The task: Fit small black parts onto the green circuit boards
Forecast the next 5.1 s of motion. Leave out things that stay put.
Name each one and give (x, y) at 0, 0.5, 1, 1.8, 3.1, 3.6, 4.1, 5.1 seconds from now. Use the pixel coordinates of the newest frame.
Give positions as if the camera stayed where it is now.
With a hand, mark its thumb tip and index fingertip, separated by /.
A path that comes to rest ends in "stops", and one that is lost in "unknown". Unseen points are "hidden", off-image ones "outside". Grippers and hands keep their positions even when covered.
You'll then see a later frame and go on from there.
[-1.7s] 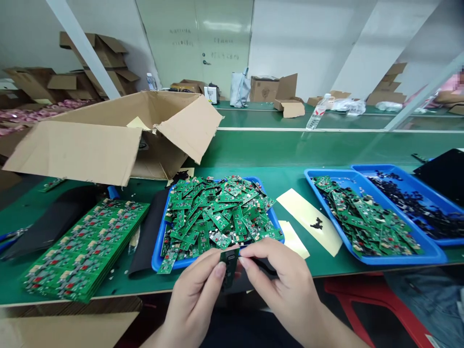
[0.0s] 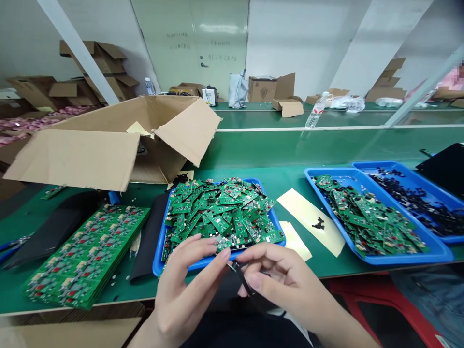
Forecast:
green circuit board: (232, 268) (227, 267) (233, 262) (237, 268) (330, 213) hidden hidden hidden
thin black tape strip: (244, 279) (237, 274) (238, 265) (238, 256) (351, 220) (399, 202) (351, 217) (243, 250)
left hand: (212, 263)/(231, 256) (219, 266)/(229, 250) (230, 278)/(231, 244) (232, 263)/(239, 249) (217, 233)/(209, 212) (188, 264)/(185, 244) (180, 228)/(174, 224) (219, 280)/(219, 258)
right hand: (246, 279)/(235, 264) (238, 273)/(235, 271) (238, 267)/(237, 274) (246, 256)/(241, 261) (332, 215)/(351, 217) (377, 199)/(399, 204) unknown

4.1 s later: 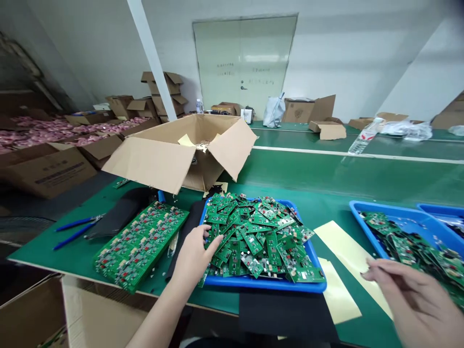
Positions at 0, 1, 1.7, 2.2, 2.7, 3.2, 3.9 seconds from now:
green circuit board: hidden (254, 283) (249, 288) (254, 296) (254, 292) (259, 303) (264, 305)
thin black tape strip: (432, 275) (284, 277) (270, 293) (280, 308) (278, 287) stops
left hand: (220, 235)/(213, 230) (259, 302)/(256, 277) (275, 291)/(264, 296) (281, 303)/(266, 309) (263, 284)/(265, 281) (269, 283)/(277, 280) (271, 283)/(280, 273)

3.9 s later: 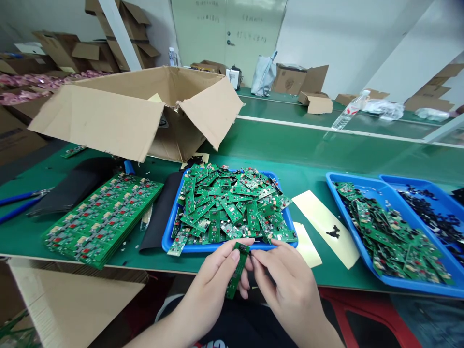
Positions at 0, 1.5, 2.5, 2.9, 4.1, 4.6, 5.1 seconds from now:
green circuit board: (236, 271) (256, 272) (252, 257) (255, 259) (251, 261) (258, 263) (261, 256)
thin black tape strip: (250, 254) (265, 267) (257, 265) (258, 260) (263, 253) (267, 259) (271, 267)
left hand: (244, 250)/(254, 240) (255, 274)/(269, 288) (252, 262)/(253, 245) (258, 273)/(264, 246) (262, 247)/(258, 271) (265, 254)/(266, 280) (251, 262)/(265, 244)
right hand: (260, 261)/(250, 262) (267, 273)/(258, 250) (259, 266)/(260, 269) (258, 257)/(256, 262) (277, 249)/(263, 251) (278, 251)/(271, 233) (277, 258)/(268, 275)

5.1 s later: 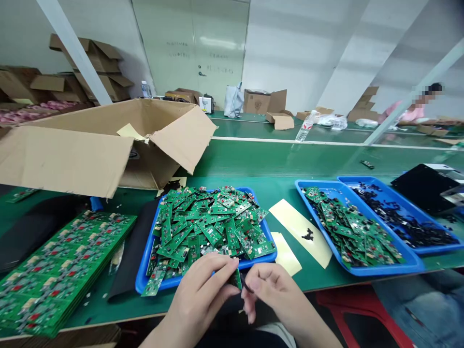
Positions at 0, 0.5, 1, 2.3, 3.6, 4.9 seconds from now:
green circuit board: (238, 278) (237, 281) (234, 279) (234, 292) hidden hidden
thin black tape strip: (246, 287) (242, 291) (239, 276) (227, 269) hidden hidden
left hand: (229, 287)/(240, 265) (229, 286)/(239, 263) (232, 286)/(240, 260) (227, 275)/(229, 264) (249, 253)/(255, 245) (313, 238)/(307, 237)
right hand: (249, 277)/(247, 297) (240, 291)/(243, 308) (236, 283)/(240, 294) (241, 301)/(249, 258) (352, 218)/(363, 209) (314, 256)/(311, 236)

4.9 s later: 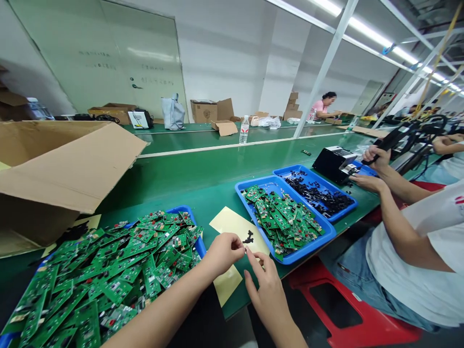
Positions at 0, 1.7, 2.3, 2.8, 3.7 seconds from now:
black adhesive foam sheet: (203, 319) outside outside outside outside
left hand: (249, 250)/(245, 250) outside outside outside outside
right hand: (249, 271)/(245, 250) outside/(186, 347) outside outside outside

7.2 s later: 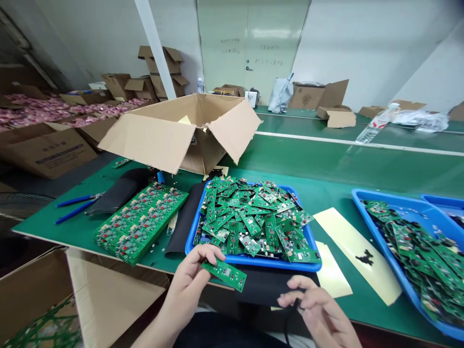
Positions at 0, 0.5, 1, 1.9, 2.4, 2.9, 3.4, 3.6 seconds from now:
green circuit board: (225, 274) (250, 289) (259, 294) (272, 313) (271, 314) (271, 312) stops
thin black tape strip: hidden hidden (281, 296) (283, 289) (280, 288) stops
left hand: (215, 267)/(213, 268) (246, 282)/(241, 270) (269, 282)/(264, 276) (285, 301)/(288, 285) (281, 291)/(290, 286) (279, 285)/(285, 279) (281, 288)/(291, 290) (278, 289)/(289, 297)

